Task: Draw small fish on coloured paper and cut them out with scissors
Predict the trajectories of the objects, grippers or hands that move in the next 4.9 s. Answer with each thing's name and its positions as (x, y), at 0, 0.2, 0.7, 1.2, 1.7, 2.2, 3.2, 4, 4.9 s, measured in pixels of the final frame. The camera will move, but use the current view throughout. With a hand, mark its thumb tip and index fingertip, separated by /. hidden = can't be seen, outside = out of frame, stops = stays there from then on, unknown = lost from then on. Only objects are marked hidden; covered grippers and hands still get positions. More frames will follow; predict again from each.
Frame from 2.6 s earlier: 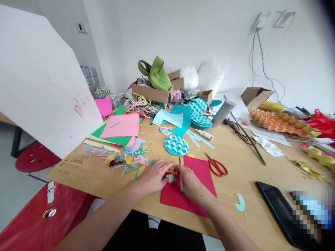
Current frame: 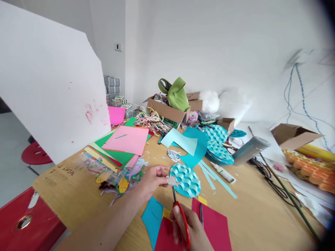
red-handled scissors: (180, 215) (181, 215) (182, 213) (181, 214) (181, 215) (183, 216) (183, 215) (188, 208) (188, 208)
small white paper fish: (172, 181) (173, 184) (175, 183) (175, 182) (174, 182) (174, 183) (173, 179) (168, 192) (168, 192)
left hand: (173, 181)/(171, 170) (175, 184)/(172, 172) (175, 182)/(173, 173) (174, 183)/(172, 173) (174, 182)/(171, 172) (173, 183)/(172, 172) (171, 178)/(172, 178) (165, 183)/(167, 187) (174, 191)/(175, 196)
right hand: (173, 203)/(171, 223) (173, 203)/(171, 221) (174, 202)/(173, 219) (173, 204)/(173, 221) (174, 204)/(170, 222) (176, 203)/(171, 219) (171, 207)/(181, 223) (186, 205)/(186, 204) (186, 204)/(187, 205)

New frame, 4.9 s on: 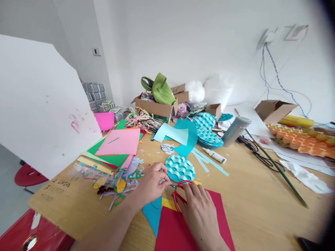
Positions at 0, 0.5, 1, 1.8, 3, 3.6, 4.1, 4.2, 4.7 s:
red-handled scissors: (180, 192) (182, 191) (181, 189) (185, 189) (178, 202) stops
small white paper fish: (164, 182) (164, 182) (164, 182) (164, 180) (164, 172) (167, 176) stops
left hand: (168, 181)/(169, 185) (158, 179)/(157, 184) outside (164, 182)/(163, 178) (165, 168)/(162, 172) (168, 172)/(164, 175) stops
right hand: (180, 190)/(182, 191) (183, 190)/(184, 188) (179, 187)/(182, 185) (180, 186)/(182, 186) (169, 194)/(172, 215) (167, 194)/(172, 212) (169, 191)/(172, 209) (170, 191)/(172, 209) (167, 194)/(171, 212)

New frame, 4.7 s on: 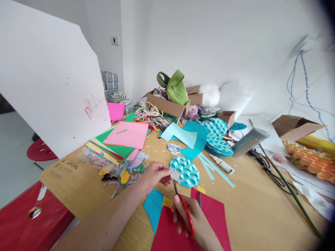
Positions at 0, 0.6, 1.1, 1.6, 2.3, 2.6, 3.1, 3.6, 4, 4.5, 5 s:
small white paper fish: (175, 176) (176, 180) stops
left hand: (176, 171)/(171, 175) (178, 175)/(171, 177) stops

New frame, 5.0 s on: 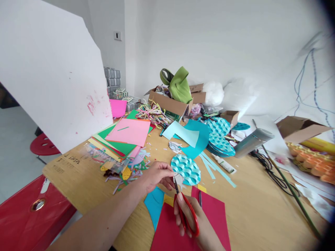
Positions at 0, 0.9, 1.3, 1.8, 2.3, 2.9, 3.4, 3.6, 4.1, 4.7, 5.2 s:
red-handled scissors: (184, 202) (184, 202) (184, 202) (185, 200) (184, 200) (184, 200) (185, 200) (185, 200) (185, 200) (196, 200) (203, 197)
small white paper fish: (178, 179) (178, 180) (178, 178) (180, 177) (180, 177) (180, 177) (180, 176) (180, 176) (180, 176) (177, 167) (186, 182)
left hand: (179, 174)/(173, 176) (178, 174)/(174, 176) (178, 172)/(172, 175) (178, 173)/(173, 175) (178, 173)/(173, 174) (179, 173)/(173, 174) (179, 174)/(173, 174) (179, 174)/(174, 175) (179, 173)/(173, 175) (176, 166)/(170, 167) (184, 180)/(177, 179)
right hand: (177, 191)/(174, 212) (176, 192)/(176, 214) (176, 192)/(175, 213) (177, 189)/(176, 210) (176, 190)/(175, 210) (176, 191)/(176, 210) (176, 191)/(178, 211) (176, 191)/(178, 211) (176, 190)/(178, 211) (181, 188)/(183, 204) (186, 187)/(187, 186)

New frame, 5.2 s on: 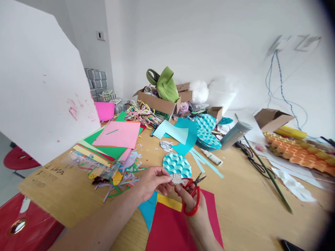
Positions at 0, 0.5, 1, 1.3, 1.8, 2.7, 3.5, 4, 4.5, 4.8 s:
red-handled scissors: (193, 192) (191, 192) (192, 192) (193, 192) (190, 195) (188, 191) (190, 191) (194, 193) (181, 200) (179, 200)
small white paper fish: (176, 179) (175, 181) (175, 181) (176, 181) (171, 187) (170, 187) (172, 185) (171, 180) (166, 165) (169, 172)
left hand: (174, 178)/(168, 177) (178, 182)/(172, 185) (177, 181)/(172, 183) (175, 174)/(173, 181) (174, 181)/(171, 178) (173, 184)/(173, 180) (172, 183)/(171, 181) (173, 175)/(169, 178) (167, 166)/(163, 165) (169, 170)/(168, 167)
right hand: (177, 184)/(178, 183) (176, 186)/(177, 187) (176, 186)/(179, 186) (178, 185)/(182, 185) (178, 189)/(180, 188) (176, 186)/(178, 188) (177, 186)/(180, 186) (182, 185)/(184, 184) (172, 187)/(171, 208) (168, 188)/(171, 210)

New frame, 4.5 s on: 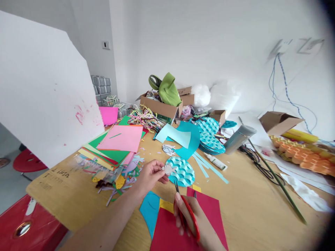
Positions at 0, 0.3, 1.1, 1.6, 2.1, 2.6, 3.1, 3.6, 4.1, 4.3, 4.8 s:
small white paper fish: (169, 169) (171, 176) (171, 180) (173, 183) (174, 184) (175, 185) (175, 186) (174, 184) stops
left hand: (170, 170)/(165, 169) (172, 174)/(170, 171) (172, 178)/(169, 178) (173, 180)/(171, 179) (174, 180)/(172, 181) (175, 181)/(173, 182) (175, 181)/(174, 181) (174, 179)/(173, 179) stops
right hand: (175, 191)/(174, 214) (171, 192)/(174, 216) (170, 192)/(171, 216) stops

